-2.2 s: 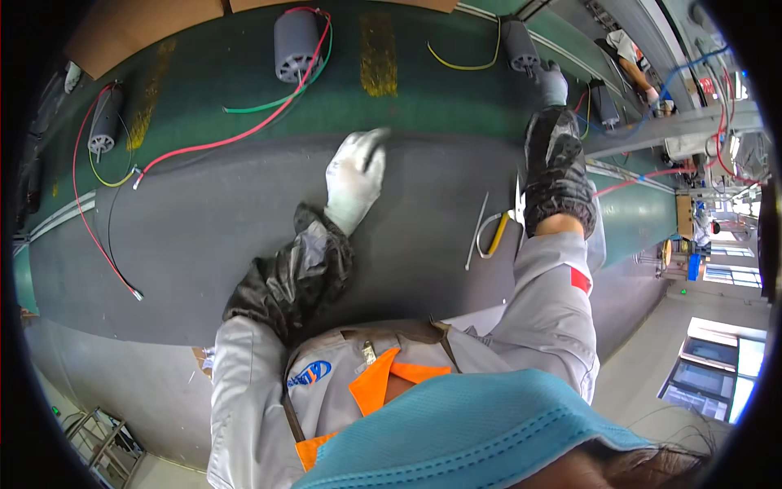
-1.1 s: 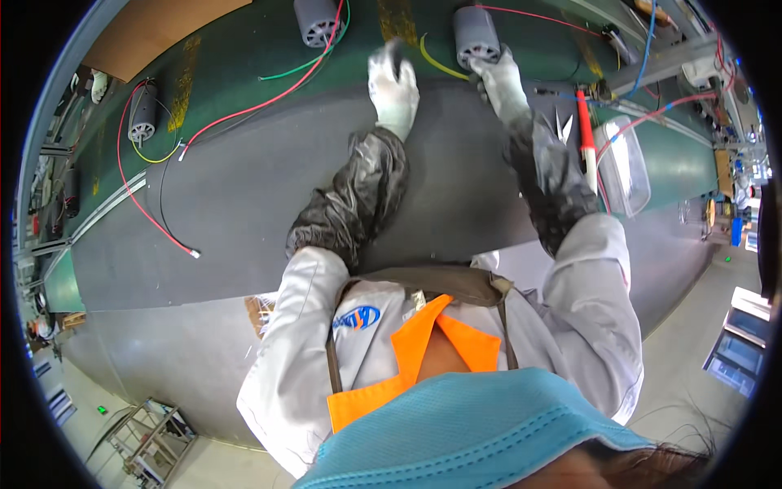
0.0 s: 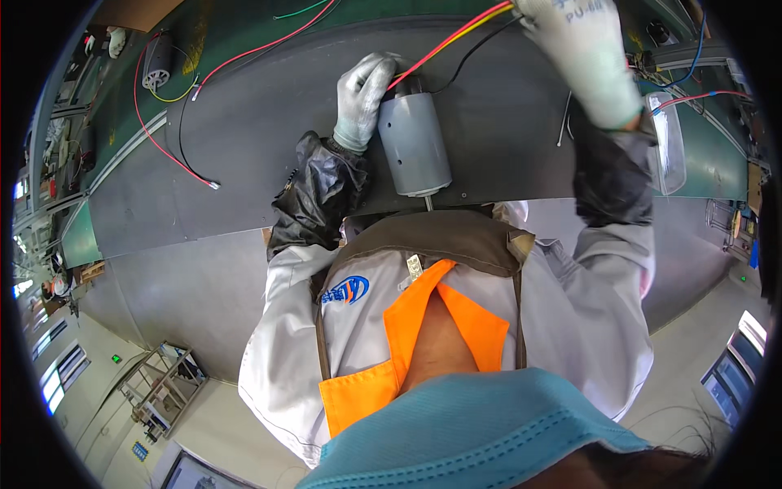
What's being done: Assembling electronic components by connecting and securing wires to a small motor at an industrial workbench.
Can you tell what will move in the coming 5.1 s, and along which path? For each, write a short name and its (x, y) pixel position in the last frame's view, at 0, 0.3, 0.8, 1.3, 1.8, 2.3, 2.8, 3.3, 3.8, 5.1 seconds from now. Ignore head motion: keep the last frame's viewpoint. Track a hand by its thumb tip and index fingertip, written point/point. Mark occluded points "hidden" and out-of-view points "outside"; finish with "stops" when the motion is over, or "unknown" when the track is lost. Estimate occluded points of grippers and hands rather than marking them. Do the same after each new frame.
grey cylindrical motor with wires: (413, 138) (421, 138) (405, 116) (424, 141) (418, 143) (439, 152) (435, 149) (440, 153) (457, 163) (457, 180)
white zip tie: (565, 120) (565, 120) (565, 120) (565, 120) (563, 135) (483, 161) (434, 77) (461, 90) (485, 107) hidden
left hand: (392, 66)/(403, 67) (351, 93)/(371, 112) (371, 82)/(347, 107) (422, 82)/(410, 85) (409, 105)/(393, 87) (428, 109)/(395, 129) (424, 82)/(422, 101) (442, 99)/(441, 95) (473, 104)/(476, 89) (477, 148)/(490, 131)
right hand: outside (485, 216)/(477, 188) (431, 188)/(413, 187) (545, 192)/(562, 158) (555, 202)/(559, 173) (516, 170)/(512, 147) (463, 116)/(454, 94) (478, 89)/(470, 60) (488, 99)/(470, 87) (486, 51)/(473, 58)

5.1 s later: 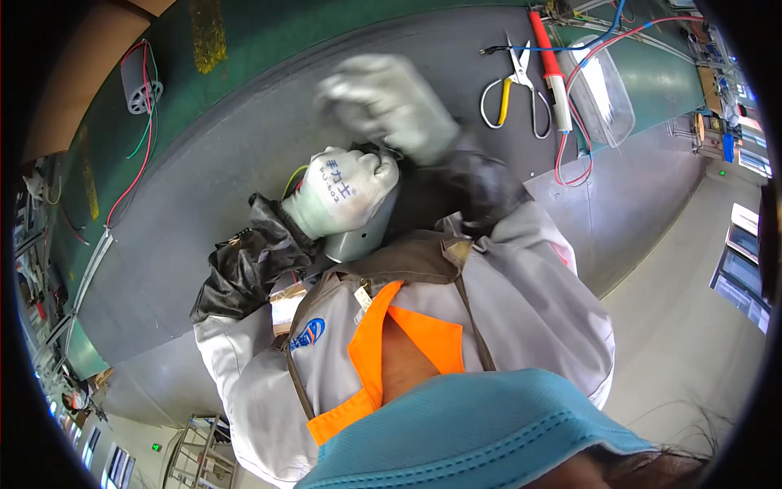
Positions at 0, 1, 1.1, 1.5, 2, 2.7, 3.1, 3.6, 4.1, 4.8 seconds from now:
grey cylindrical motor with wires: (363, 227) (371, 201) (371, 196) (371, 194) (233, 9) stops
yellow-handled scissors: (519, 83) (503, 147) (496, 167) (437, 163) (495, 100) (505, 107) stops
blue test lead with clip: (496, 50) (496, 50) (496, 50) (496, 50) (496, 50) (496, 50) (496, 50) (412, 156) (411, 149) (409, 148)
left hand: (373, 187)/(380, 165) (329, 113)/(369, 91) (346, 88)/(374, 83) (358, 82)/(384, 85) (259, 274)/(231, 230) (266, 82)/(277, 67) (282, 240)/(299, 210) (327, 170)/(346, 161) (348, 145)/(365, 129) (362, 145)/(388, 130)
right hand: (334, 93)/(327, 103) (506, 182)/(508, 146) (484, 187)/(475, 155) (437, 192)/(435, 143) (471, 136)/(467, 117) (394, 101)/(377, 81) (529, 63)/(519, 47) (412, 190)/(393, 178) (416, 160)/(407, 115) (406, 161)/(398, 113)

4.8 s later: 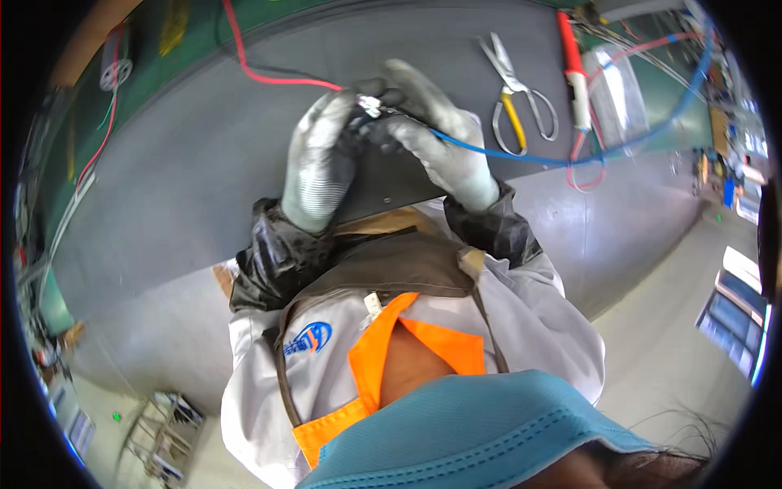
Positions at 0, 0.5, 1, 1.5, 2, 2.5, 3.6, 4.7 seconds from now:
grey cylindrical motor with wires: outside outside outside outside outside outside outside (398, 154)
red and white test probe: (573, 66) (536, 28) outside (523, 20) (563, 52) stops
blue test lead with clip: (401, 116) (408, 96) (404, 93) (404, 99) (398, 150) hidden hidden (576, 41)
left hand: (340, 94)/(377, 86) (341, 88)/(370, 78) (337, 90)/(374, 74) (334, 95)/(367, 87) (247, 103)/(260, 98) (319, 62)/(310, 22) (409, 46)/(414, 26) (365, 102)/(372, 74)
right hand: (394, 126)/(392, 69) (546, 61)/(558, 43) outside (543, 41)/(554, 45) (480, 182)/(451, 168) outside outside (406, 107)/(378, 65)

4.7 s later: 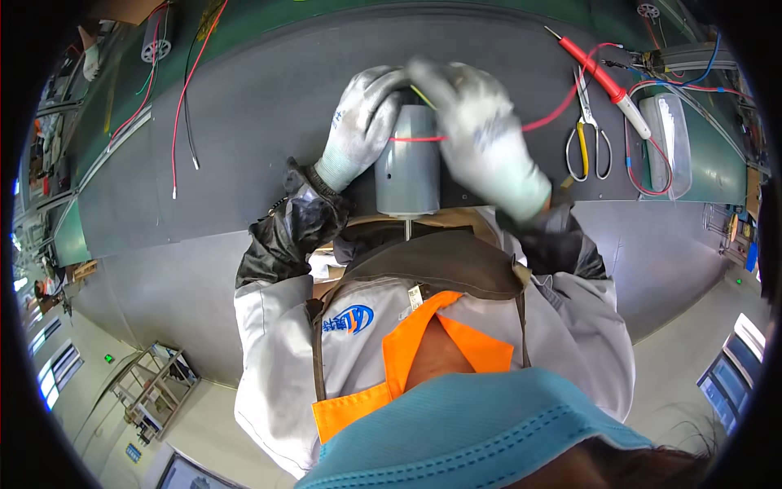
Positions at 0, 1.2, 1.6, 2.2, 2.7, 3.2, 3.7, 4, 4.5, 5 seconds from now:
grey cylindrical motor with wires: (408, 156) (450, 180) (451, 161) (451, 165) (427, 179) (439, 164) (453, 167) (459, 168) (465, 167) (466, 169)
white zip tie: hidden hidden hidden (521, 125) (441, 159) (444, 116) (463, 105) (463, 108) stops
left hand: (401, 104)/(411, 79) (406, 114)/(384, 118) (406, 113)/(382, 122) (418, 112)/(393, 134) (392, 99)/(388, 143) (421, 109)/(419, 105) (438, 118)/(443, 103) (439, 116)/(443, 103) (445, 118)/(449, 105) (446, 120)/(452, 103)
right hand: (439, 115)/(417, 72) (661, 113)/(666, 113) (675, 115)/(672, 114) (576, 111)/(556, 83) (447, 187)/(446, 130) (474, 111)/(460, 95) (483, 108)/(469, 74) (486, 113)/(472, 78) stops

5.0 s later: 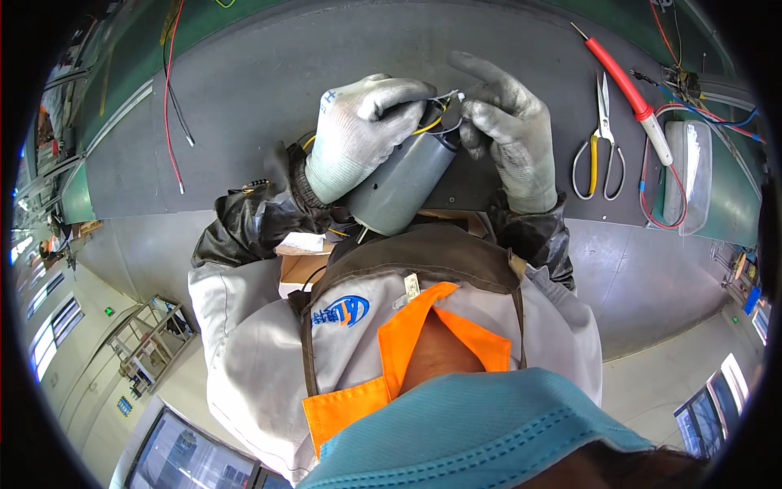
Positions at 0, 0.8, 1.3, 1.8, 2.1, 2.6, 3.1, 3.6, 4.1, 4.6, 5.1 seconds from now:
grey cylindrical motor with wires: (403, 180) (412, 191) (421, 187) (425, 190) (412, 185) (419, 184) (420, 181) (423, 182) (410, 185) outside outside
yellow-handled scissors: (602, 133) (602, 133) (602, 133) (602, 133) (602, 133) (602, 133) (584, 191) (513, 164) (571, 138) (578, 145) (585, 153)
white zip tie: (447, 97) (472, 99) (479, 111) (473, 81) (462, 142) (506, 89) (465, 76) (466, 83) hidden hidden hidden
left hand: (416, 108)/(425, 88) (444, 109)/(455, 89) (427, 122)/(429, 78) (441, 135)/(446, 119) (418, 145)/(429, 132) (429, 146)/(433, 116) (467, 62)/(477, 80) (450, 52)/(477, 69) (265, 168)/(269, 141) outside (284, 131)/(317, 97)
right hand: (466, 107)/(455, 67) (461, 110)/(443, 84) (507, 104)/(504, 100) (507, 53)/(493, 60) (500, 131)/(477, 138) (556, 101)/(567, 81) (578, 224)/(604, 194) (499, 195)/(523, 141) (549, 147)/(554, 119) (482, 4)/outside (699, 142)/(705, 128)

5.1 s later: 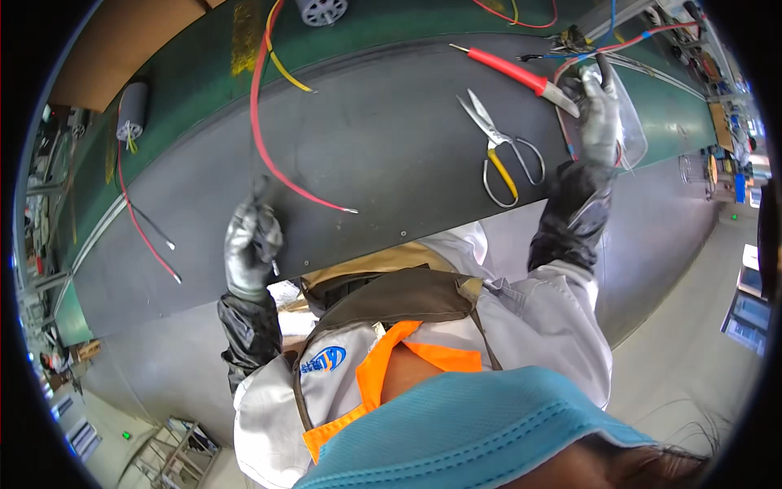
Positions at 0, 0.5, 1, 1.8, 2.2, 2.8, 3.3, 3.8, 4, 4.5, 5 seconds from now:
red and white test probe: (525, 78) (525, 78) (525, 78) (525, 78) (525, 78) (512, 72) (468, 54) (420, 53) (375, 26) (350, 23) (543, 102)
blue test lead with clip: (532, 57) (419, 174) (413, 148) (413, 153) (410, 154) (385, 132) (433, 154) (446, 159) (446, 157) (433, 162) (435, 149)
left hand: (246, 217)/(266, 185) (332, 190)/(351, 185) (359, 140)/(383, 133) (365, 135)/(390, 134) (367, 141)/(384, 136) (332, 151)/(351, 137) (382, 171)/(394, 150) (382, 157)/(406, 155) (382, 157)/(406, 153) (391, 179)/(392, 151) (396, 158)/(409, 143)
right hand: (588, 72)/(591, 59) (414, 188)/(397, 177) (409, 167)/(407, 115) (401, 175)/(402, 126) (396, 173)/(396, 131) (529, 98)/(535, 64) (505, 89)/(501, 56) (462, 71)/(455, 56) (420, 27)/(408, 21) (396, 20)/(381, 9) (574, 146)/(572, 118)

